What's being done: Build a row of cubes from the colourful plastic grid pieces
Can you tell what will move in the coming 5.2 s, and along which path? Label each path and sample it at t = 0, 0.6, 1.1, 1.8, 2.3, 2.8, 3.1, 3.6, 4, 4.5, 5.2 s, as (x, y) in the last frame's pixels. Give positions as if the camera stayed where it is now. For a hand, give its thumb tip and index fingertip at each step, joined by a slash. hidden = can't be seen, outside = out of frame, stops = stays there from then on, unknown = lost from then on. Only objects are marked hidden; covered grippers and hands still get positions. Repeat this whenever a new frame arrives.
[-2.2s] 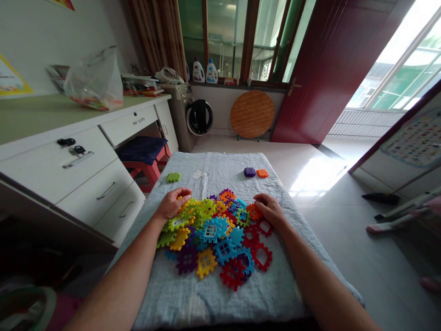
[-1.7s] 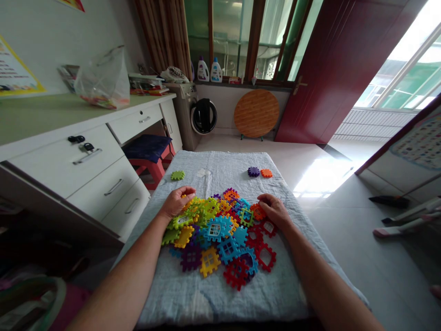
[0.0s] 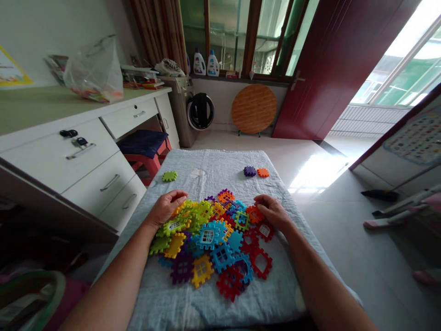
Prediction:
orange grid pieces: (254, 214) (254, 214) (254, 214) (259, 216) (266, 211) (269, 211) (273, 211) (273, 206) (262, 215) (272, 207) (273, 212)
right hand: (258, 207)/(254, 202) (256, 207)/(252, 203) (259, 208)/(255, 202) (255, 222)/(249, 207) (262, 200)/(262, 208) (265, 205)/(266, 200) (266, 214)/(262, 197) (265, 211)/(263, 198) (255, 221)/(251, 213) (274, 200)/(273, 194) (268, 212)/(270, 201)

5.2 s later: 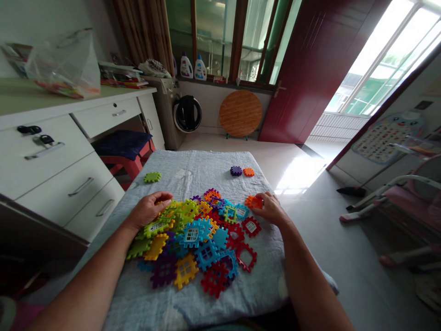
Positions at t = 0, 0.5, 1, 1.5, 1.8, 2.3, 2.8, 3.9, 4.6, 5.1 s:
left hand: (174, 201)/(173, 198) (173, 201)/(173, 198) (172, 201)/(172, 199) (172, 201)/(172, 198) (172, 202)/(173, 199) (172, 203)/(171, 200) (167, 210)/(168, 208) stops
right hand: (253, 208)/(255, 198) (248, 206)/(254, 197) (249, 207)/(253, 198) (250, 207)/(252, 198) (250, 206)/(253, 197) (251, 208)/(253, 199) (252, 216)/(254, 207) stops

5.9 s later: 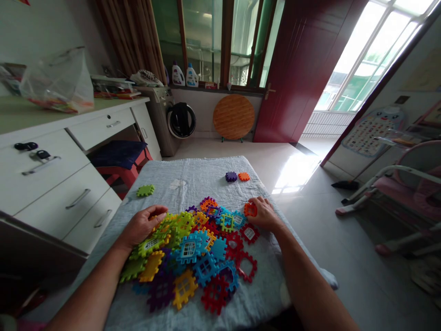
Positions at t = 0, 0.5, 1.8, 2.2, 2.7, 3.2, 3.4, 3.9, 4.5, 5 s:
orange grid pieces: (250, 209) (250, 209) (247, 174) (244, 174) (242, 174) (243, 174) (243, 174) (243, 178) hidden hidden
right hand: (249, 217)/(248, 205) (248, 216)/(248, 205) (247, 180)/(245, 172) (244, 181)/(242, 172) (244, 182)/(242, 175) (245, 183)/(241, 174) (244, 183)/(240, 174) (238, 180)/(234, 166) (235, 184)/(231, 176) (233, 183)/(230, 175)

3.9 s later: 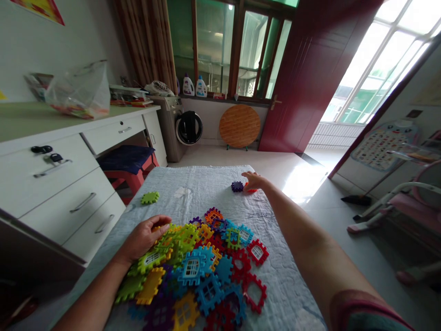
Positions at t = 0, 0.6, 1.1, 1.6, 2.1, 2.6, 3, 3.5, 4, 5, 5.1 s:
green open-frame grid piece: (233, 238) (233, 238) (233, 238) (233, 238) (233, 238) (233, 238) (233, 238) (233, 238) (233, 238) (247, 213) (247, 211)
left hand: (171, 225)/(171, 222) (171, 225)/(171, 222) (171, 225)/(171, 222) (171, 225)/(171, 222) (171, 225)/(172, 222) (171, 225)/(172, 222) (171, 225)/(171, 222) (171, 226)/(172, 222) (171, 226)/(171, 222) (161, 228)/(168, 217) (159, 227)/(168, 216)
right hand: (245, 191)/(241, 175) (241, 194)/(237, 186) (239, 193)/(236, 185) (239, 194)/(236, 184) (250, 194)/(247, 182) (252, 195)/(248, 185) (244, 193)/(239, 178) (242, 195)/(237, 186) (234, 214)/(227, 201) (242, 219)/(243, 202) (243, 216)/(244, 202)

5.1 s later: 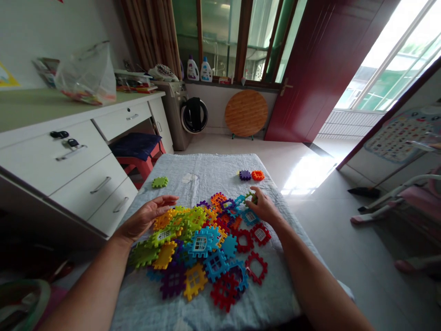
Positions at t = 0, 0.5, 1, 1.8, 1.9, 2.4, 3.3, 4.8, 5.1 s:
blue grid piece: (240, 202) (240, 202) (240, 202) (234, 208) (242, 197) (259, 202) stops
right hand: (248, 201)/(249, 189) (246, 196)/(244, 188) (243, 203)/(238, 190) (242, 209)/(234, 204) (245, 201)/(239, 196) (259, 201)/(257, 191) (252, 224)/(247, 213) (250, 223)/(244, 202) (251, 213)/(246, 207)

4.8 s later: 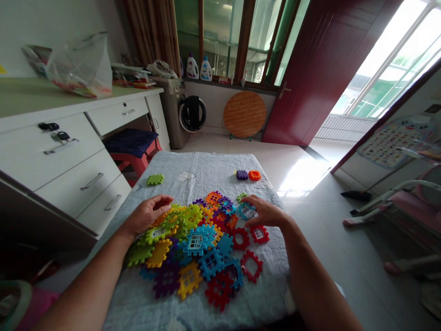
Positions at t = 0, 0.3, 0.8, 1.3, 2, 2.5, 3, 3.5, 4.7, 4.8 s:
blue grid piece: (257, 200) (257, 200) (257, 200) (258, 198) (259, 198) (260, 195) (229, 172) stops
blue grid piece with white window: (246, 211) (244, 214) (244, 213) (258, 198) (259, 198) (260, 195) (229, 172) stops
right hand: (247, 223)/(240, 202) (248, 213)/(242, 207) (240, 221)/(245, 208) (258, 202)/(260, 193) (258, 204)/(262, 191) (257, 201)/(259, 191) (230, 181)/(228, 170) (232, 177)/(229, 165) (227, 189)/(224, 174) (228, 202)/(222, 187)

